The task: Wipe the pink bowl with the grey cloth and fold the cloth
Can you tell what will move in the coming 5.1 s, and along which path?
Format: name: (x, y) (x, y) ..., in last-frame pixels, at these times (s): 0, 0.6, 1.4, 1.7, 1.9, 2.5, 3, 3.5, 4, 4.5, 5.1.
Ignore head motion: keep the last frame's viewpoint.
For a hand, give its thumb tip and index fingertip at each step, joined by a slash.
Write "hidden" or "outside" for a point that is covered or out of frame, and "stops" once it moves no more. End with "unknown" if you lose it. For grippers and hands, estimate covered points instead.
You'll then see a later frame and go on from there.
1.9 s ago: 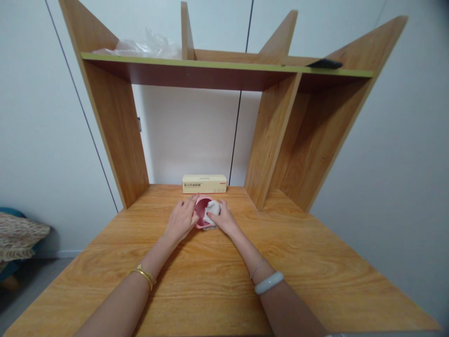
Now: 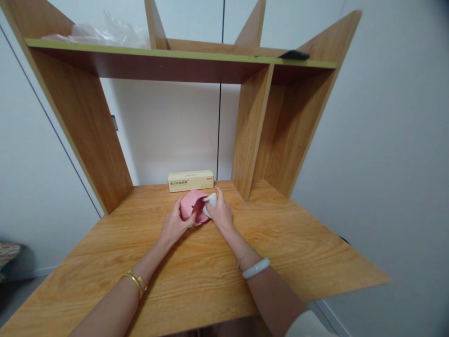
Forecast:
pink bowl: (194, 207) (198, 195) (194, 199) (195, 197) (193, 204) (195, 200) (195, 211) (195, 207) (194, 203) (193, 202) (161, 192)
grey cloth: (210, 203) (206, 210) (204, 211) (206, 211) (208, 207) (206, 211) (209, 208) (206, 213) (207, 210) (209, 208) (188, 219)
left hand: (194, 215)/(186, 198) (198, 216)/(184, 195) (193, 211)/(179, 190) (198, 214)/(184, 193) (196, 215)/(184, 195) (198, 214)/(182, 190) (194, 216)/(186, 195) unknown
right hand: (206, 205)/(215, 189) (204, 202)/(202, 205) (204, 202)/(205, 195) (200, 204)/(199, 201) (206, 204)/(215, 190) (203, 202)/(204, 196) (207, 208)/(208, 191) (202, 204)/(203, 199) (206, 204)/(209, 192) (205, 202)/(215, 188) (195, 204)/(195, 197)

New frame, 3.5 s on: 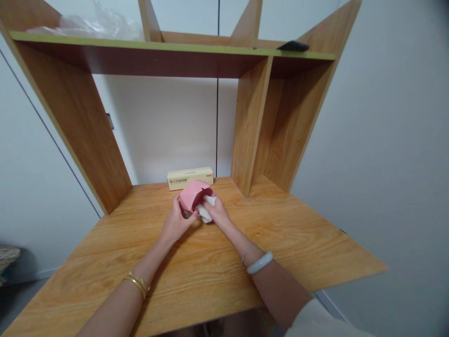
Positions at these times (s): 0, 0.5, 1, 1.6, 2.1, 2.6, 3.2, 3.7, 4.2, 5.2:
pink bowl: (195, 204) (194, 201) (194, 199) (160, 191) (212, 192) (234, 199) stops
grey cloth: (206, 210) (207, 207) (209, 205) (189, 216) (194, 215) (194, 215) (192, 210) (238, 229) (242, 243) (251, 250)
right hand: (202, 201)/(203, 196) (206, 201)/(209, 189) (205, 199)/(215, 185) (195, 201)/(195, 194) (223, 191)/(217, 185) (242, 194)/(243, 198) (190, 226)/(190, 215) (270, 223)/(269, 226) (296, 257)/(278, 244) (288, 254)/(292, 252)

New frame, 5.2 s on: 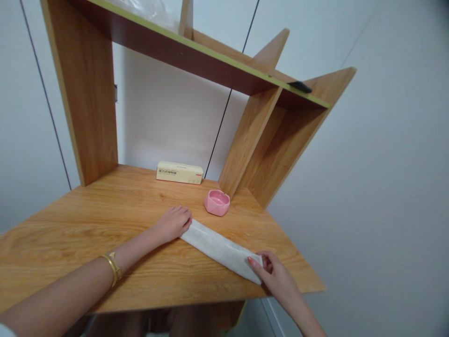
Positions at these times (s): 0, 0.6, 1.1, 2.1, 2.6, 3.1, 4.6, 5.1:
grey cloth: (222, 249) (225, 251) (200, 236) (219, 221) stops
left hand: (190, 223)/(189, 226) (217, 266)/(218, 260) unknown
right hand: (252, 261)/(256, 260) (257, 255)/(266, 256) (194, 218)/(197, 203) (225, 207)/(222, 201) (217, 208)/(214, 207) (188, 221)/(191, 222) (169, 214)/(167, 219) (168, 214)/(167, 219)

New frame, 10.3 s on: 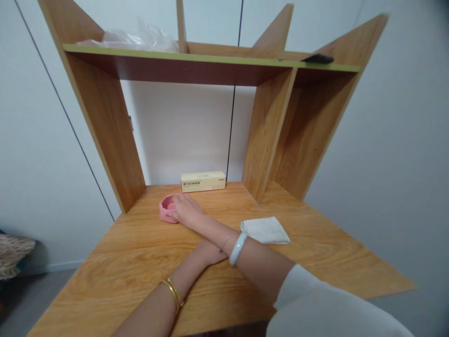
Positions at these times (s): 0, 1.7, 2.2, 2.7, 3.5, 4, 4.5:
grey cloth: (265, 230) (169, 228) (174, 230) stops
right hand: (175, 211)/(176, 204) (156, 245)/(155, 245) (194, 217)/(195, 213) (213, 222)/(207, 219) (213, 223)/(207, 223) stops

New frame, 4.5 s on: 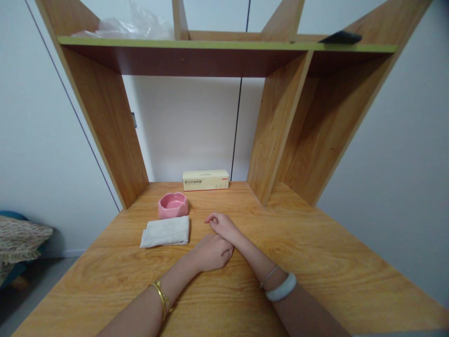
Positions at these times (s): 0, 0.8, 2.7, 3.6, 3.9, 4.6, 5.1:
pink bowl: (173, 205) (173, 205) (173, 205) (174, 207) (195, 209) (211, 200) (207, 203)
grey cloth: (166, 232) (166, 232) (166, 232) (223, 209) (210, 206) (219, 213) (221, 210)
left hand: (225, 251)/(227, 261) (226, 252)/(227, 261) (191, 209)/(195, 212) (165, 203)/(166, 208) (186, 205)/(187, 199) (211, 213)/(199, 194) (215, 218)/(203, 206)
right hand: (212, 224)/(205, 225) (212, 224)/(205, 222) (184, 230)/(187, 232) (230, 196)/(229, 198) (212, 202)/(212, 204) (219, 206)/(216, 203) (220, 205)/(231, 193)

